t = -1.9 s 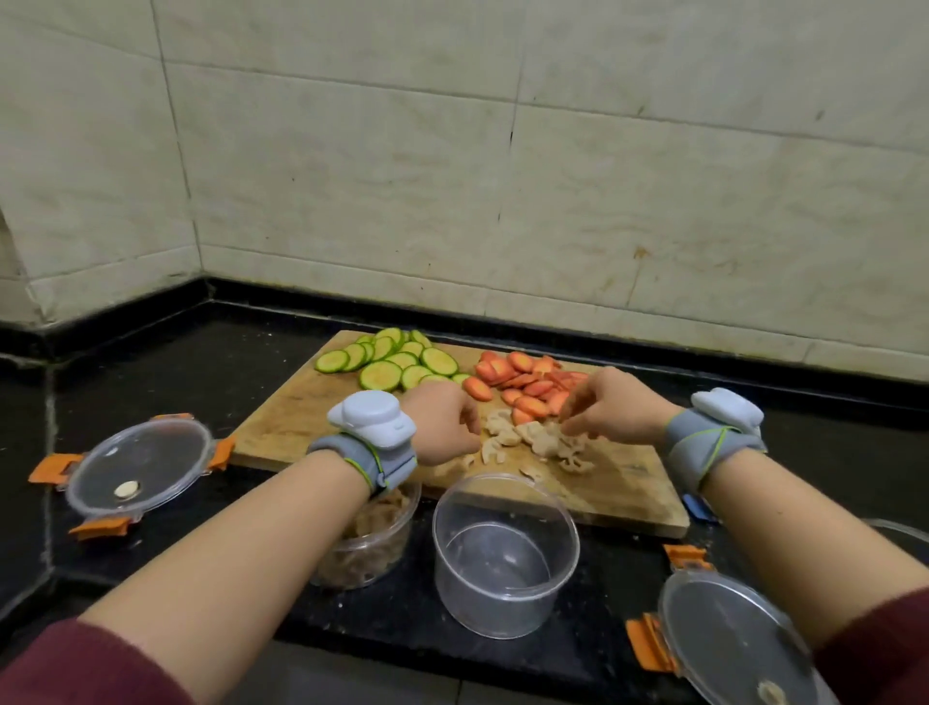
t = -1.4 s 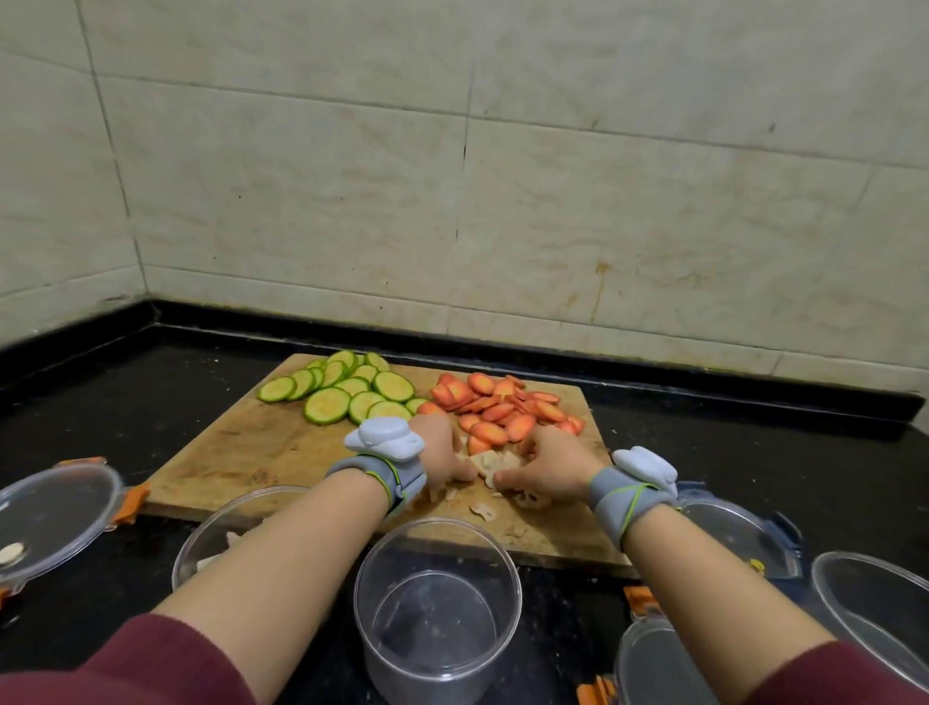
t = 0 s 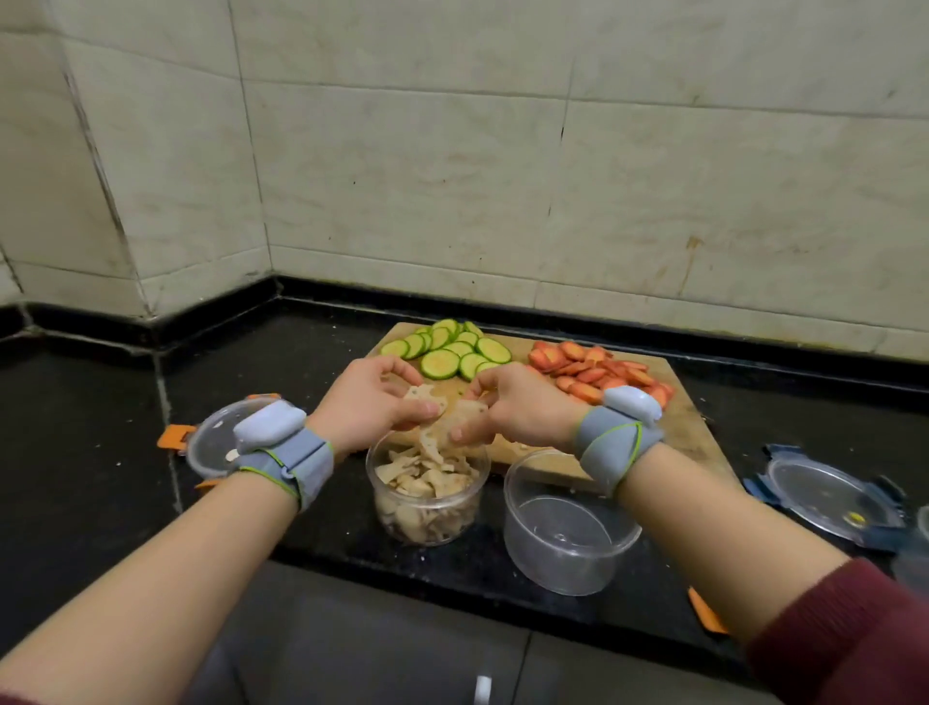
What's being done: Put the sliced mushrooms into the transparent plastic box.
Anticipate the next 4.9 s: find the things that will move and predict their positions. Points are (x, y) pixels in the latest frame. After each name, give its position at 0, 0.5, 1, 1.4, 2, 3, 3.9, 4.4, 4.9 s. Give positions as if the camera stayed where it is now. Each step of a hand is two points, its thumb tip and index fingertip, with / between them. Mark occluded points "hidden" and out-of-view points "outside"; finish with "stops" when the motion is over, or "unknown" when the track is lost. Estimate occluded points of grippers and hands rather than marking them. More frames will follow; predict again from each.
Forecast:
handful of mushroom slices: (440, 414) (425, 428) (420, 472) (427, 473) (427, 473) (427, 473) (427, 473) hidden hidden
few mushroom slices: hidden hidden hidden hidden (604, 435) (612, 435) (527, 407) (444, 449) (440, 460)
left hand: (439, 414)/(419, 391) (415, 431)/(395, 413) (407, 468)/(409, 463) (414, 471)/(408, 459) (488, 396)/(488, 397) (602, 457)/(585, 443) (496, 395)/(482, 384) (445, 438)/(433, 425) (436, 439)/(428, 439)
right hand: (448, 441)/(465, 416) (441, 435)/(439, 420) (433, 474)/(429, 456) (429, 488)/(423, 473) (595, 413)/(596, 405) (618, 457)/(626, 441) (515, 427)/(527, 415) (458, 459)/(455, 439) (447, 452)/(450, 445)

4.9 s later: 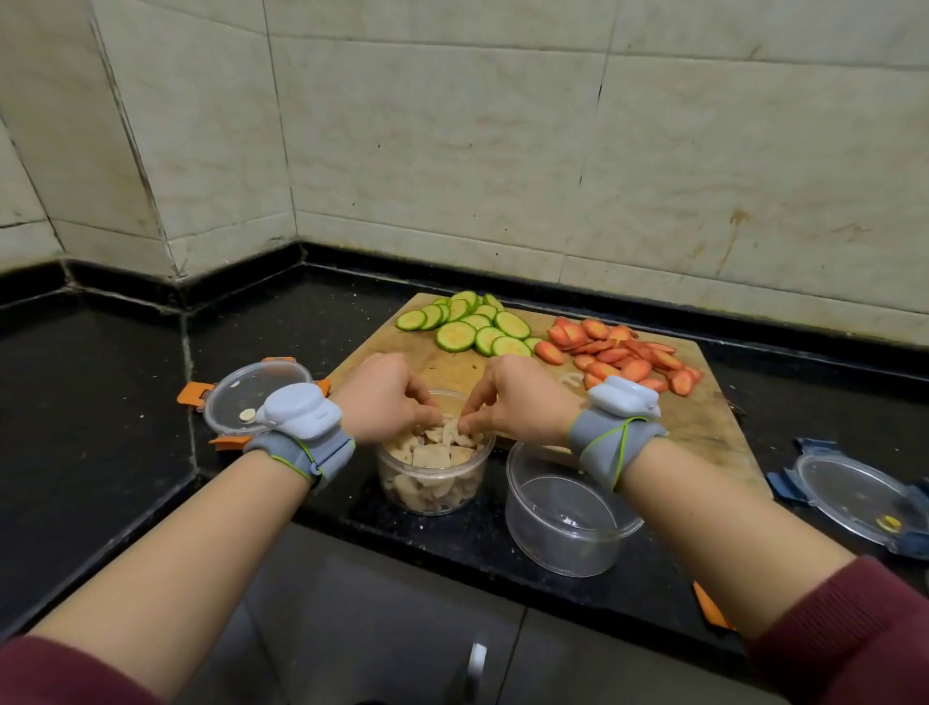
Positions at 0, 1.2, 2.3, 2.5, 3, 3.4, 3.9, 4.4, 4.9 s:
few mushroom slices: hidden (591, 402) (601, 425) (607, 421) (515, 374) (452, 394) (435, 413) (441, 422) (427, 425)
left hand: (444, 409)/(437, 409) (584, 378)/(570, 377) (590, 399)/(578, 383) (581, 403)/(571, 390) (483, 358)/(467, 343) (424, 391)/(425, 389) (410, 410)/(418, 405) (422, 420)/(426, 408) (488, 372)/(491, 369)
right hand: (454, 423)/(459, 416) (594, 399)/(619, 396) (613, 424)/(624, 431) (603, 414)/(637, 421) (513, 390)/(519, 394) (446, 404)/(454, 390) (436, 414)/(431, 408) (439, 413)/(434, 409) (568, 391)/(562, 389)

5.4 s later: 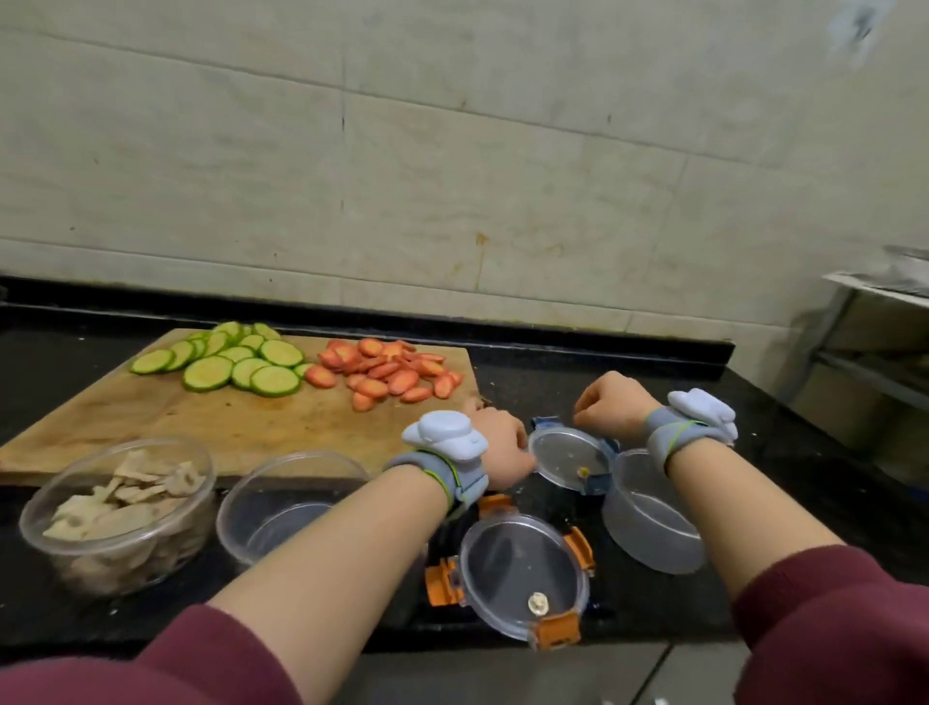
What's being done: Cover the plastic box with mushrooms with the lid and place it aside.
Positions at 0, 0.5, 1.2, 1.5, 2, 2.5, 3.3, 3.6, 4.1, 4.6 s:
clear round lid with blue clips: (569, 456) (573, 451) (426, 341) (280, 372) (146, 437) (144, 475) (43, 492) (45, 493) (61, 489) (66, 487)
left hand: (533, 449)/(519, 453) (555, 456)/(536, 459) (376, 288)/(412, 306) (210, 312)/(271, 339) (68, 410)/(42, 436) (97, 445)/(32, 452) outside outside outside outside
right hand: (581, 420)/(574, 424) (617, 419)/(623, 423) (471, 320)/(472, 333) (306, 320)/(305, 356) (182, 387)/(214, 386) (196, 425)/(222, 403) (112, 440)/(130, 438) (113, 444)/(135, 436) (111, 445)/(143, 449) (110, 451)/(142, 436)

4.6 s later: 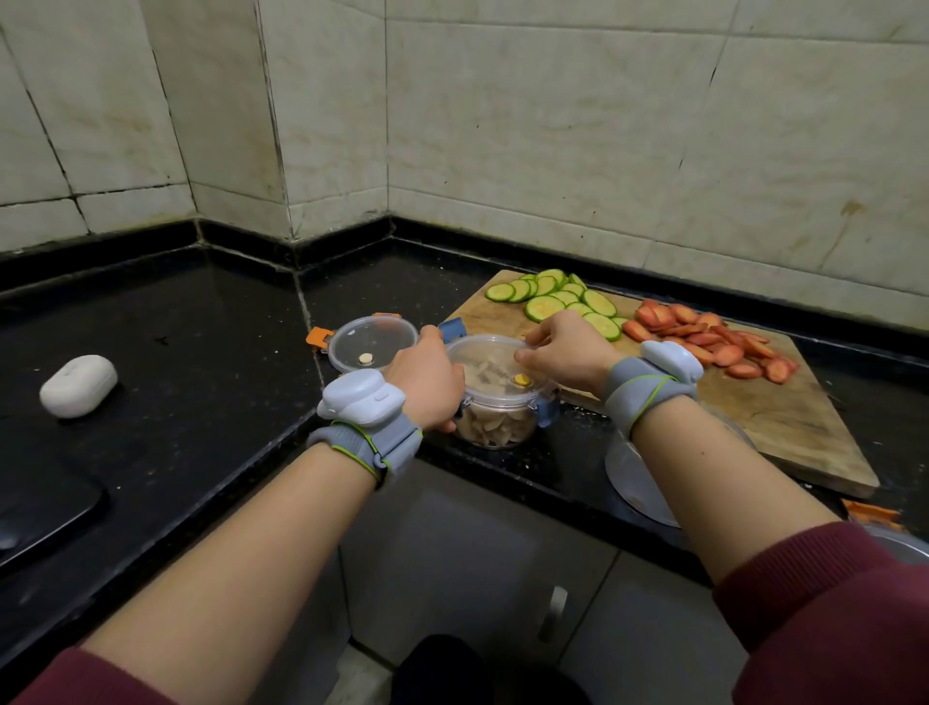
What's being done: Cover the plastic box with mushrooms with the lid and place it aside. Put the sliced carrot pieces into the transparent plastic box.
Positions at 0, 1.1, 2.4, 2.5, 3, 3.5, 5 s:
clear round lid with blue clips: (495, 368) (512, 366) (759, 284) (810, 307) (925, 367) (915, 355) (919, 352)
clear round plastic box: (496, 406) (510, 402) (748, 316) (795, 340) (913, 392) (901, 379) (907, 375)
left hand: (454, 359)/(442, 344) (497, 350)/(473, 331) (734, 289)/(734, 274) (795, 317)/(788, 301) (916, 376)/(880, 367) (882, 344)/(838, 336) (717, 423)/(718, 418)
right hand: (514, 350)/(526, 345) (533, 369)/(578, 372) (798, 283)/(791, 312) (856, 308)/(848, 336) outside outside (771, 399)/(770, 411)

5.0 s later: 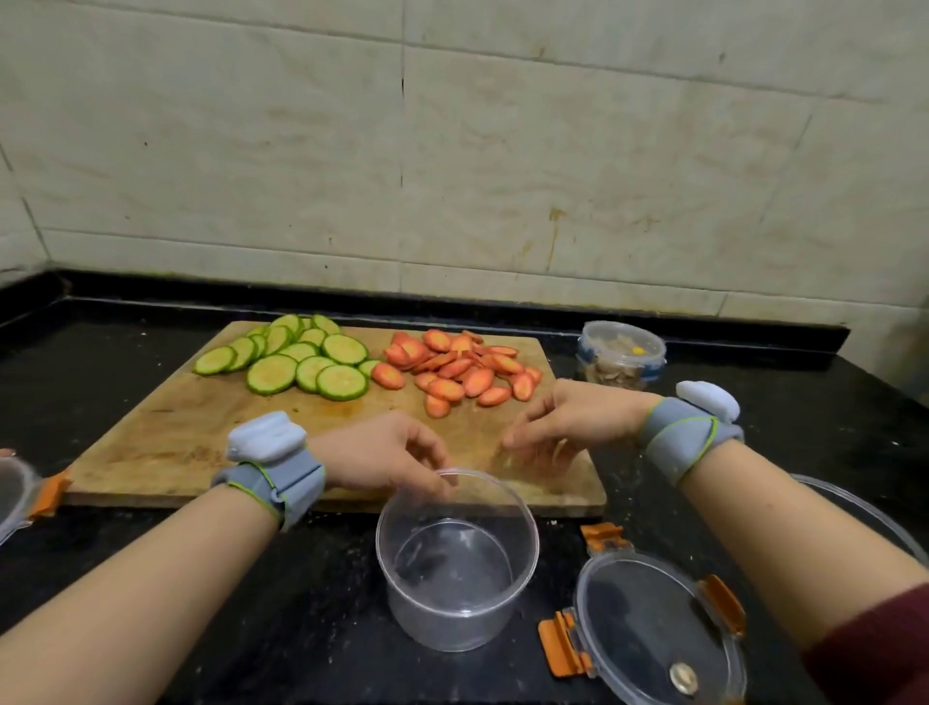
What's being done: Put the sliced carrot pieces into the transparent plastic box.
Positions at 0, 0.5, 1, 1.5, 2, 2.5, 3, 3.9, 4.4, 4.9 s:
bunch of carrot slices: (441, 397) (441, 397) (467, 383) (428, 388) (433, 504) (434, 546) (428, 546) (435, 575) stops
bunch of carrot slices: (523, 385) (523, 385) (525, 380) (508, 389) (492, 520) (492, 545) (498, 539) (483, 547) stops
left hand: (452, 492)/(454, 484) (461, 420)/(456, 374) (449, 391)/(467, 376) (418, 383)/(437, 373) (438, 519)/(440, 465) (441, 528)/(450, 504) (440, 528)/(450, 507) (455, 502)/(449, 506) (427, 370)/(424, 375) (449, 378)/(415, 379)
right hand: (502, 444)/(505, 454) (520, 389)/(537, 357) (516, 390)/(529, 388) (498, 395)/(501, 393) (483, 532)/(482, 515) (474, 551)/(477, 508) (474, 535)/(483, 511) (481, 504)/(476, 497) (487, 390)/(471, 357) (490, 391)/(495, 383)

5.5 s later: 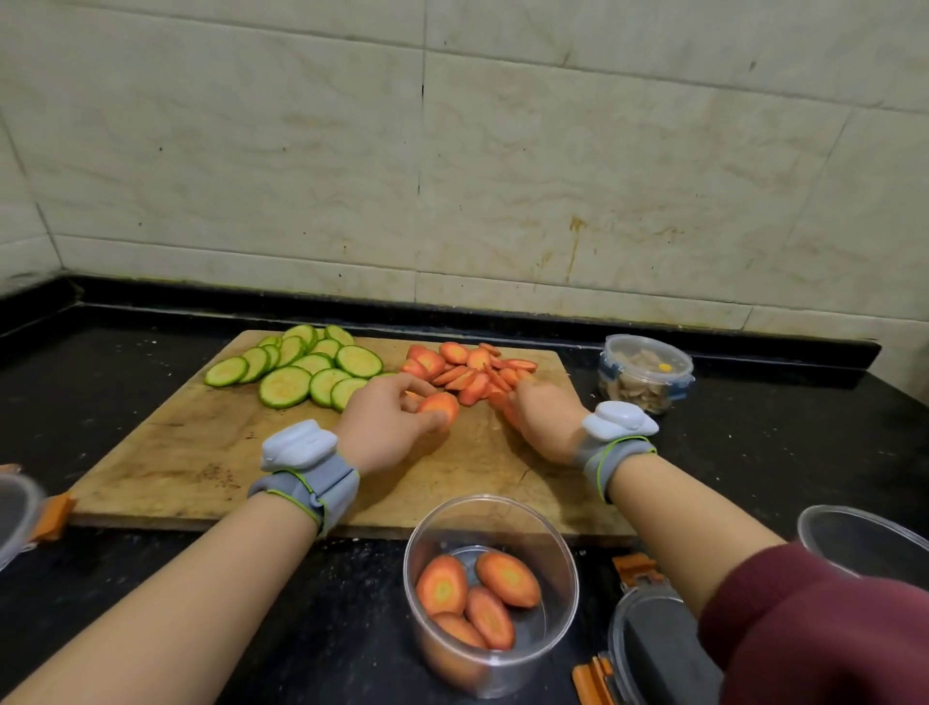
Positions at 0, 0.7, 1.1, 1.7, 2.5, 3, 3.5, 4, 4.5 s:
carrot slice: (438, 408) (454, 553) (461, 590) (448, 590) stops
bunch of carrot slices: (504, 406) (506, 539) (524, 558) (499, 592) (504, 576) stops
carrot slice: hidden (398, 404) (398, 404) (398, 404) (398, 404) (410, 403) (421, 388) (417, 389) (441, 432)
bunch of carrot slices: hidden (476, 400) (476, 400) (476, 400) (476, 400) (466, 393) (454, 375) (453, 379) (495, 400)
left hand: (446, 412)/(437, 396) (469, 559)/(456, 525) (476, 562)/(465, 554) (441, 549)/(458, 550) (453, 460)/(451, 471) (397, 404)/(420, 404) (429, 378)/(434, 378) (419, 377)/(428, 376) (430, 402)/(441, 413)
right hand: (500, 391)/(505, 384) (503, 502)/(533, 529) (498, 526)/(518, 522) (510, 613)/(513, 589) (506, 509)/(499, 496) (486, 406)/(447, 374) (447, 387)/(447, 371) (448, 384)/(457, 374) (485, 388)/(491, 405)

